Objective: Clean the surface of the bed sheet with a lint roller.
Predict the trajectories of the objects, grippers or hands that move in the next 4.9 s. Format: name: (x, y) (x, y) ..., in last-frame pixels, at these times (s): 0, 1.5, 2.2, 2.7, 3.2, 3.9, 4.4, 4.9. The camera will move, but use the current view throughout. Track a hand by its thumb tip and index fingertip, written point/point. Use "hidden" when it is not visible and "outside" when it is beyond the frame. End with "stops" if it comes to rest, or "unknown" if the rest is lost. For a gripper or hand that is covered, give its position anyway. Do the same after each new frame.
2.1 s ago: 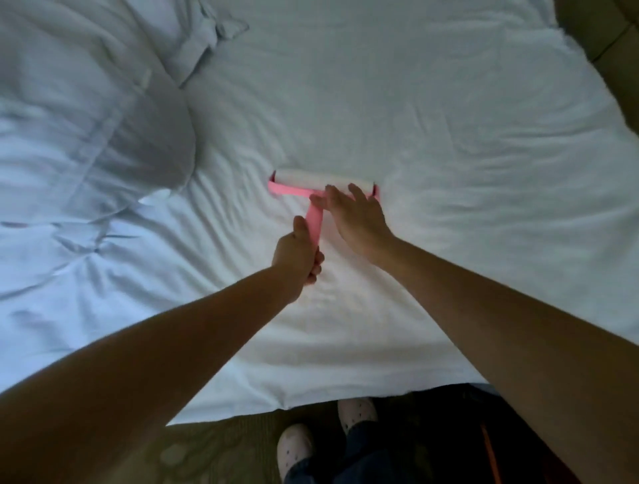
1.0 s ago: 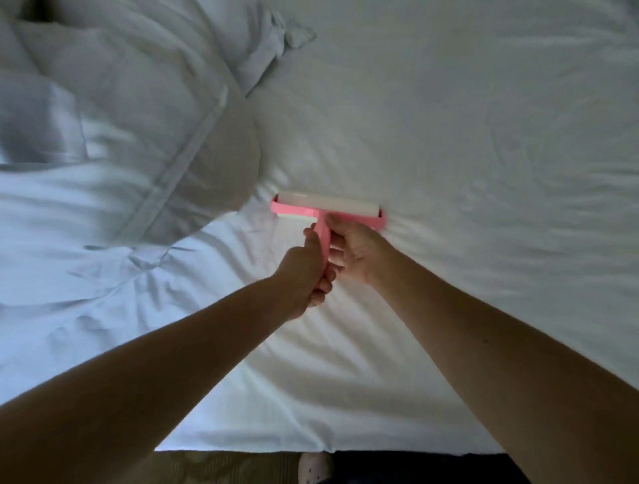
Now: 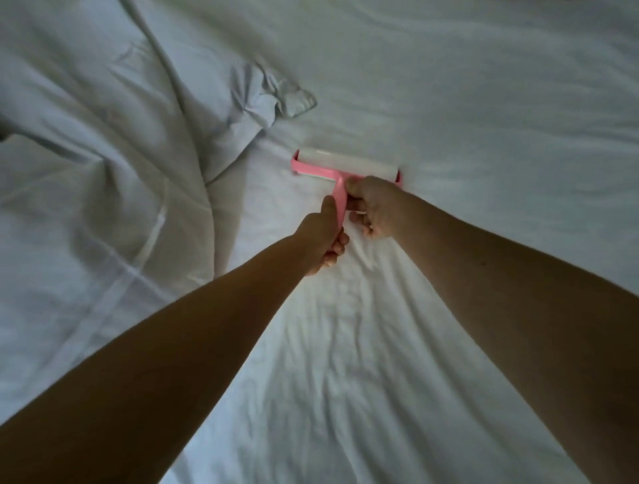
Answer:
pink lint roller: (342, 179) outside outside outside outside outside outside outside
left hand: (328, 196)/(346, 229) outside outside outside outside outside outside outside
right hand: (344, 189)/(341, 198) outside outside outside/(505, 474) outside outside outside outside

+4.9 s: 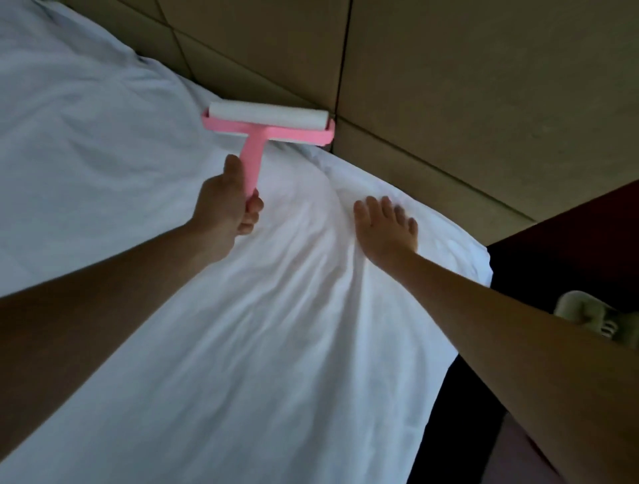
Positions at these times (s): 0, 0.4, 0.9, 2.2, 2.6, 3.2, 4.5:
pink lint roller: (262, 133) (306, 167) (305, 165) (191, 133) (162, 134) (75, 149) outside
left hand: (232, 152)/(253, 189) (275, 184)/(287, 221) (277, 181)/(288, 218) (177, 161)/(201, 190) (138, 151)/(171, 185) (43, 143)/(43, 211) outside/(15, 220)
right hand: (360, 206)/(368, 197) (374, 195)/(377, 194) (397, 209)/(408, 215) (263, 137)/(269, 140) (206, 136)/(203, 111) (98, 183)/(78, 137) outside

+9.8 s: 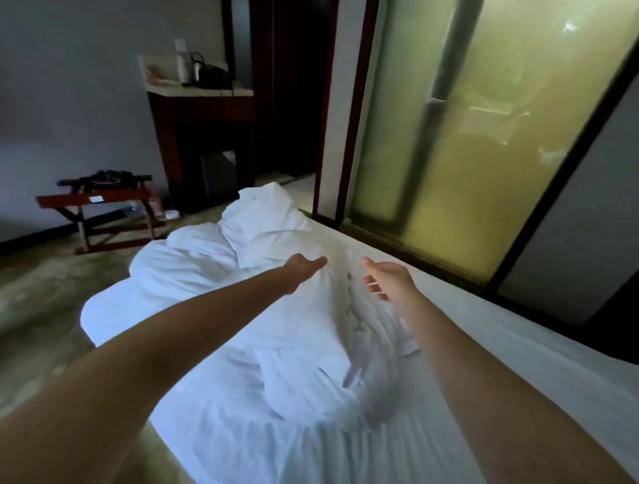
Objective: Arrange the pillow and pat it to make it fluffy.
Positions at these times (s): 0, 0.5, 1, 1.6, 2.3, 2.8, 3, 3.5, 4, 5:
white pillow: (295, 304) (288, 286) (290, 283) (294, 263) (483, 328) outside outside outside outside outside
left hand: (326, 256)/(306, 271) (291, 244)/(261, 255) (285, 242)/(272, 266) (286, 207)/(279, 221) (484, 241)/(477, 257) outside outside outside outside outside
right hand: (364, 257)/(365, 273) (322, 275)/(333, 284) (313, 259)/(335, 292) (329, 242)/(346, 260) (594, 308)/(575, 326) outside outside outside outside outside

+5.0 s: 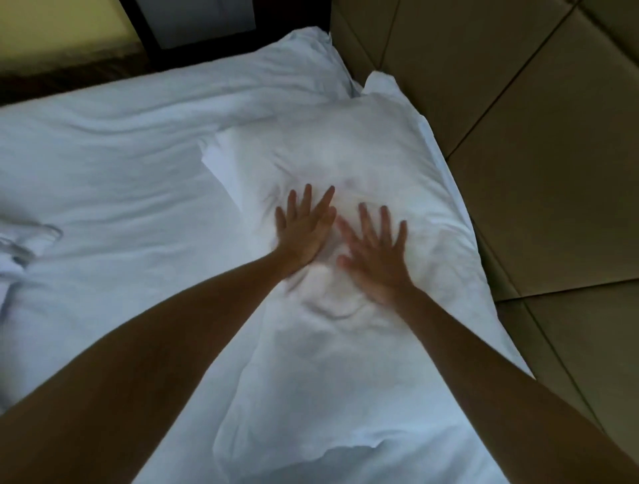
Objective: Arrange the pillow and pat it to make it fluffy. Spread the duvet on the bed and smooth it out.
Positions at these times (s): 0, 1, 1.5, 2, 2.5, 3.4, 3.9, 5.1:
white pillow: (349, 279) (285, 274) stops
white duvet: (18, 254) (18, 254) outside outside outside outside outside outside
left hand: (330, 213)/(328, 188) outside outside unknown
right hand: (337, 254)/(347, 215) outside outside unknown

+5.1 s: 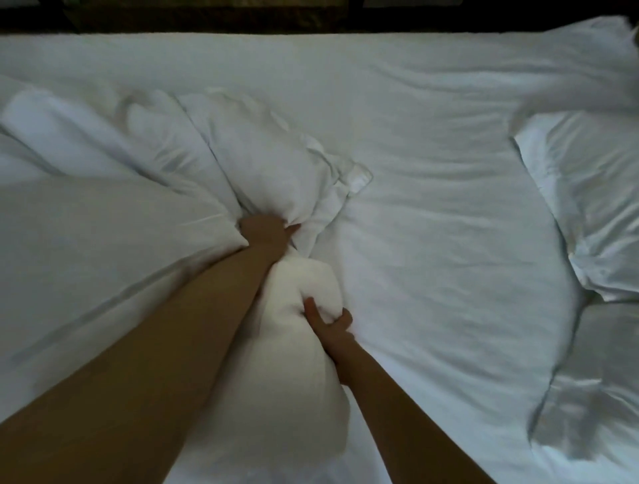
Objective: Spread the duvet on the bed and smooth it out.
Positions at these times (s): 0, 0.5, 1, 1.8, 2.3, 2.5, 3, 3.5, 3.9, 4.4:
white duvet: (170, 230) (150, 271) (204, 168) (101, 274) outside outside hidden outside outside hidden
left hand: (297, 225)/(276, 229) (265, 104)/(241, 141) outside (297, 328)/(236, 372) (29, 203)/(93, 232) (48, 436)/(4, 398) unknown
right hand: (305, 294)/(342, 307) (338, 239)/(352, 227) (448, 111)/(493, 88) (357, 326)/(353, 331) (37, 392)/(91, 334) (161, 330)/(196, 320) unknown

